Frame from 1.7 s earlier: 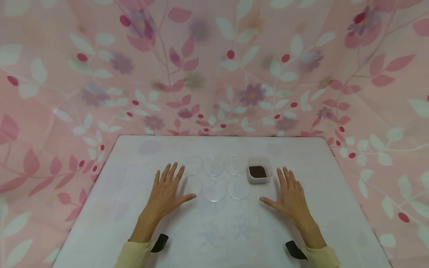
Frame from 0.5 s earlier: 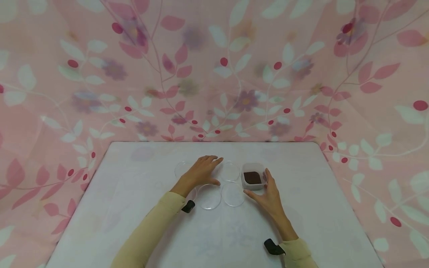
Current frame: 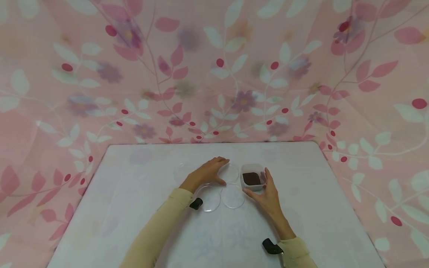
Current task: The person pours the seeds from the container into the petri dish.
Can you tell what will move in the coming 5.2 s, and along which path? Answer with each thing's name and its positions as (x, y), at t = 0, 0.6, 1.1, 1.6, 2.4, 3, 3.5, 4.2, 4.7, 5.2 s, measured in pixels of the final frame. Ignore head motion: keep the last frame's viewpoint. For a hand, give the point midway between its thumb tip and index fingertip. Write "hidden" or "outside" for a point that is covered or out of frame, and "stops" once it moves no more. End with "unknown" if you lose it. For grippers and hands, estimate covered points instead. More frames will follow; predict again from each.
square plastic seed container: (253, 177) (253, 177) (253, 177) (253, 177) (259, 169) (256, 164) (252, 165) (248, 165) stops
right hand: (255, 180) (254, 179) (253, 179) (253, 179) (261, 171) (258, 165) (254, 165) (248, 167) stops

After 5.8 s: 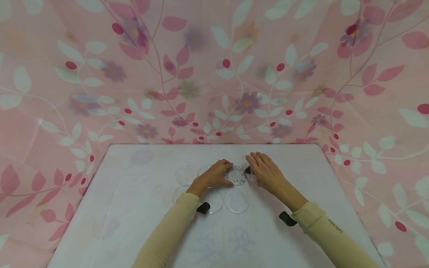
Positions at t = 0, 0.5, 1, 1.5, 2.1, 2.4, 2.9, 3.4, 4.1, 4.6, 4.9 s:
square plastic seed container: (251, 167) (251, 167) (253, 167) (254, 167) (263, 167) (268, 170) (271, 174) (273, 177) stops

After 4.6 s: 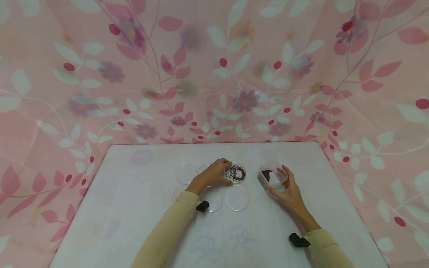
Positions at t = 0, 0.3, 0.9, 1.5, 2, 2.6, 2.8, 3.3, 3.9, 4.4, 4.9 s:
clear petri dish lid: (237, 198) (237, 198) (237, 198) (237, 198) (237, 198) (236, 198) (236, 198) (237, 198) (244, 185) (251, 167) (255, 163)
right hand: (275, 178) (276, 177) (260, 179) (242, 192) (235, 199) (235, 200) (235, 200) (236, 200) (240, 185) (251, 167) (255, 163)

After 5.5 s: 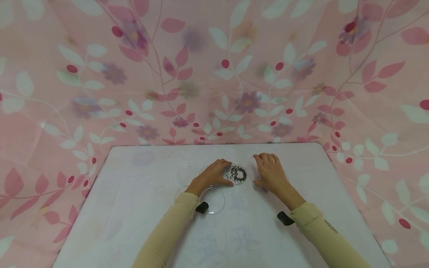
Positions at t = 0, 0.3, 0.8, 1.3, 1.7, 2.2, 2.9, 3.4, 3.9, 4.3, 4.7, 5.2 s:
clear petri dish lid: (255, 168) (254, 169) (252, 168) (248, 167) (244, 167) (246, 167) (238, 170) (234, 171) (232, 172) (231, 174) (232, 174) (235, 175)
left hand: (231, 175) (231, 175) (231, 175) (232, 175) (232, 175) (231, 175) (232, 175) (232, 175) (230, 174) (227, 175) (226, 176) (222, 174)
right hand: (254, 169) (253, 170) (250, 168) (246, 167) (243, 168) (245, 168) (236, 171) (232, 170) (231, 173) (229, 176) stops

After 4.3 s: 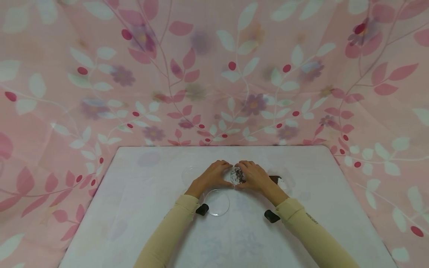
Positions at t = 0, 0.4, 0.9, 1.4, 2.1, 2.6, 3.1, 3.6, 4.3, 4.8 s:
left hand: (232, 177) (231, 178) (227, 176) (216, 178) stops
right hand: (234, 178) (234, 179) (234, 180) (234, 180) (234, 180) (234, 180) (234, 180) (235, 177) (270, 174) (282, 179)

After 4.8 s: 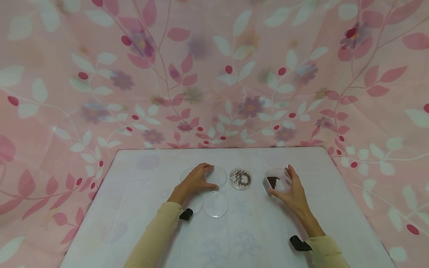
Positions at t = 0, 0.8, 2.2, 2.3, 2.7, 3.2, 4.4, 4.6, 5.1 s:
square plastic seed container: (276, 182) (277, 182) (273, 179) (271, 178) (264, 172) (254, 167) (233, 169) (232, 169) (229, 169)
right hand: (279, 179) (279, 183) (274, 179) (273, 178) (263, 172) (251, 168) (231, 171) (230, 171) (228, 171)

